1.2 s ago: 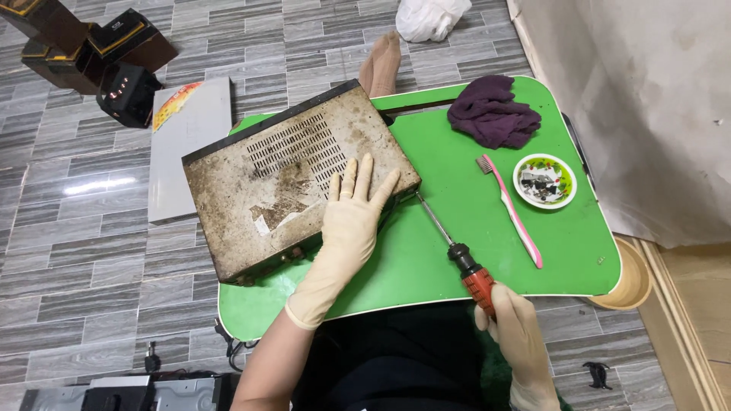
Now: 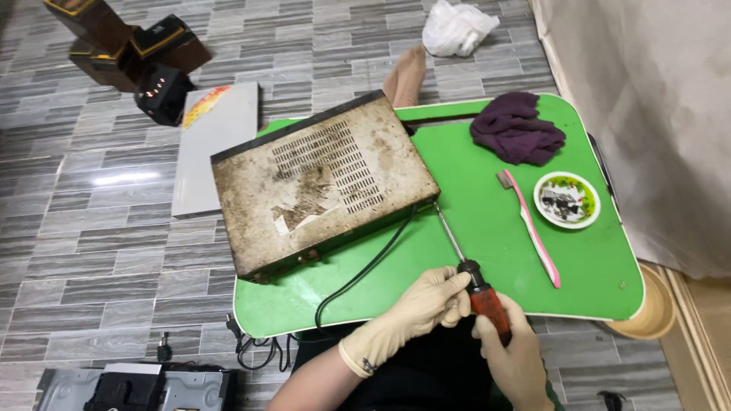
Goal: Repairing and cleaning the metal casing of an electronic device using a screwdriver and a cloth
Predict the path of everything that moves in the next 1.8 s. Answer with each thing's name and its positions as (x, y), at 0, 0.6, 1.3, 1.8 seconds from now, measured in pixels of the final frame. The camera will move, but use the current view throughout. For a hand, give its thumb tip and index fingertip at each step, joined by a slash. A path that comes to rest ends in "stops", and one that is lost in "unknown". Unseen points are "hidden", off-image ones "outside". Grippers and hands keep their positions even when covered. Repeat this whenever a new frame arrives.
right hand: (483, 323)/(486, 295) (493, 313)/(469, 297) (468, 329)/(493, 291) (478, 327)/(498, 293)

